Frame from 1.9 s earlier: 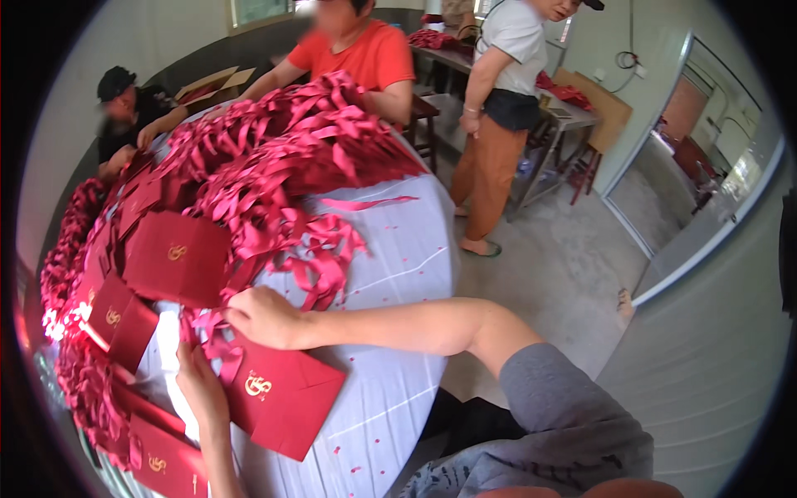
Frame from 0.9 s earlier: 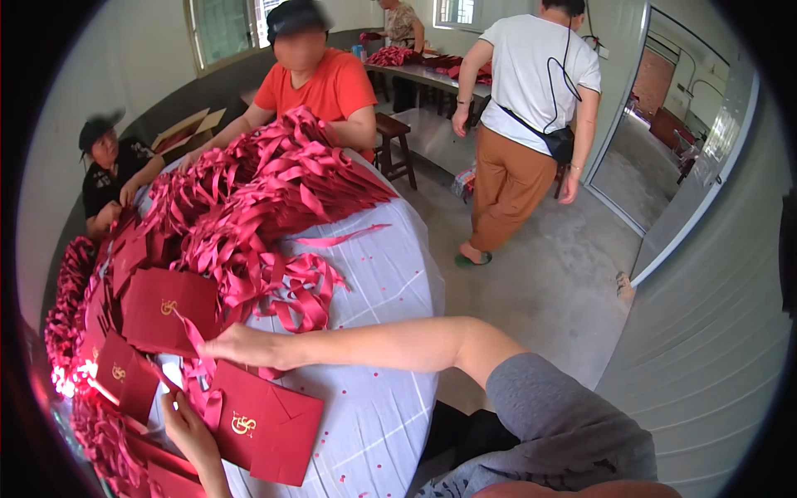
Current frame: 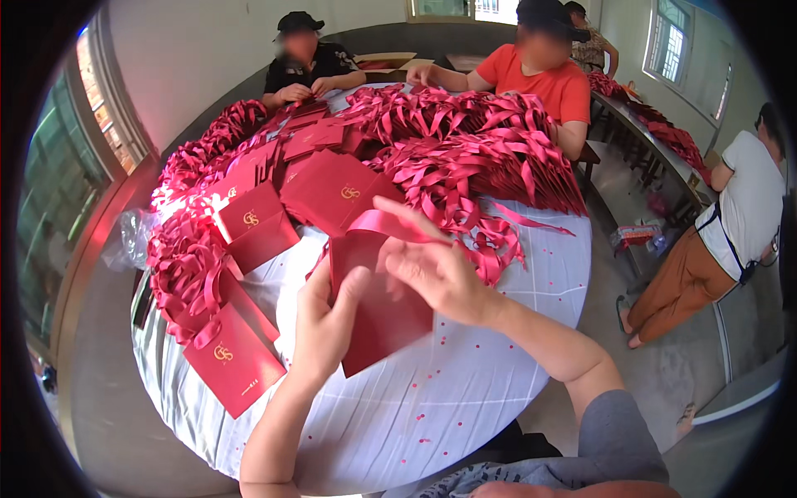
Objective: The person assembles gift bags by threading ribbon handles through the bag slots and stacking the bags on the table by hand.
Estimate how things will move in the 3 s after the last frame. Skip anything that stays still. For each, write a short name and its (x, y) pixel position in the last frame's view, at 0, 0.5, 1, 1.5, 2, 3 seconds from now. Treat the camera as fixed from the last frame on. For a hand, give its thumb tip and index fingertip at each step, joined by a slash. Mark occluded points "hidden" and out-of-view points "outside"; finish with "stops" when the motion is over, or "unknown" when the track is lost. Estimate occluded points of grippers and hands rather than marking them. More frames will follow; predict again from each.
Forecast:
red gift bag with gold logo: (380, 299) (396, 296) (401, 314) (401, 320) (384, 333) (394, 314)
pink satin ribbon handle: (380, 224) (343, 262) (356, 280) (354, 259) (352, 259) hidden
left hand: (370, 275)/(365, 254) (349, 279)/(360, 276) (349, 266)/(364, 267) (331, 268)/(350, 272) (328, 273)/(328, 264) (348, 300)/(338, 288)
right hand: (393, 256)/(380, 219) (413, 217)/(430, 229) (396, 244)/(395, 248) (390, 246)/(391, 245) (378, 249)/(384, 251) (376, 255)/(383, 250)

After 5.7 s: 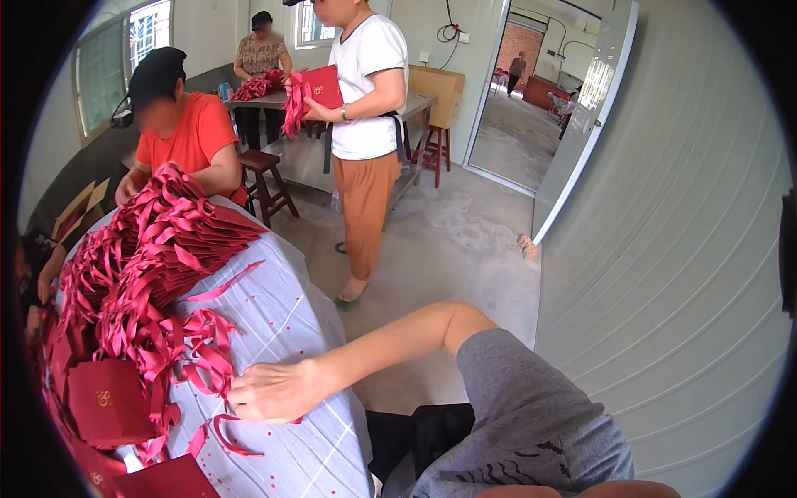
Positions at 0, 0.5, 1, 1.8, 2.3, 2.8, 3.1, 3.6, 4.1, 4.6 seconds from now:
red gift bag with gold logo: (168, 481) (168, 481) (243, 481) (289, 486) (279, 475) outside outside outside outside outside
pink satin ribbon handle: (227, 432) (219, 443) hidden hidden hidden outside outside outside (238, 489) outside
right hand: (260, 421)/(257, 409) (231, 426)/(226, 414) (151, 483)/(148, 479) outside (177, 486)/(172, 477) outside outside outside (165, 479)/(159, 477) outside

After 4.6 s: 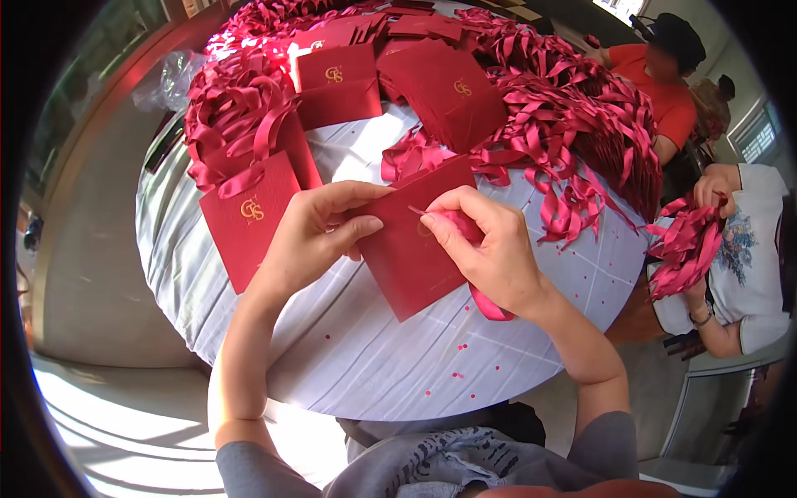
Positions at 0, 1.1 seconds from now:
red gift bag with gold logo: (417, 243) (431, 231)
pink satin ribbon handle: (473, 255) (449, 249)
left hand: (377, 222)/(386, 195) (391, 240)/(396, 207)
right hand: (430, 221)/(439, 214) (423, 238)/(438, 237)

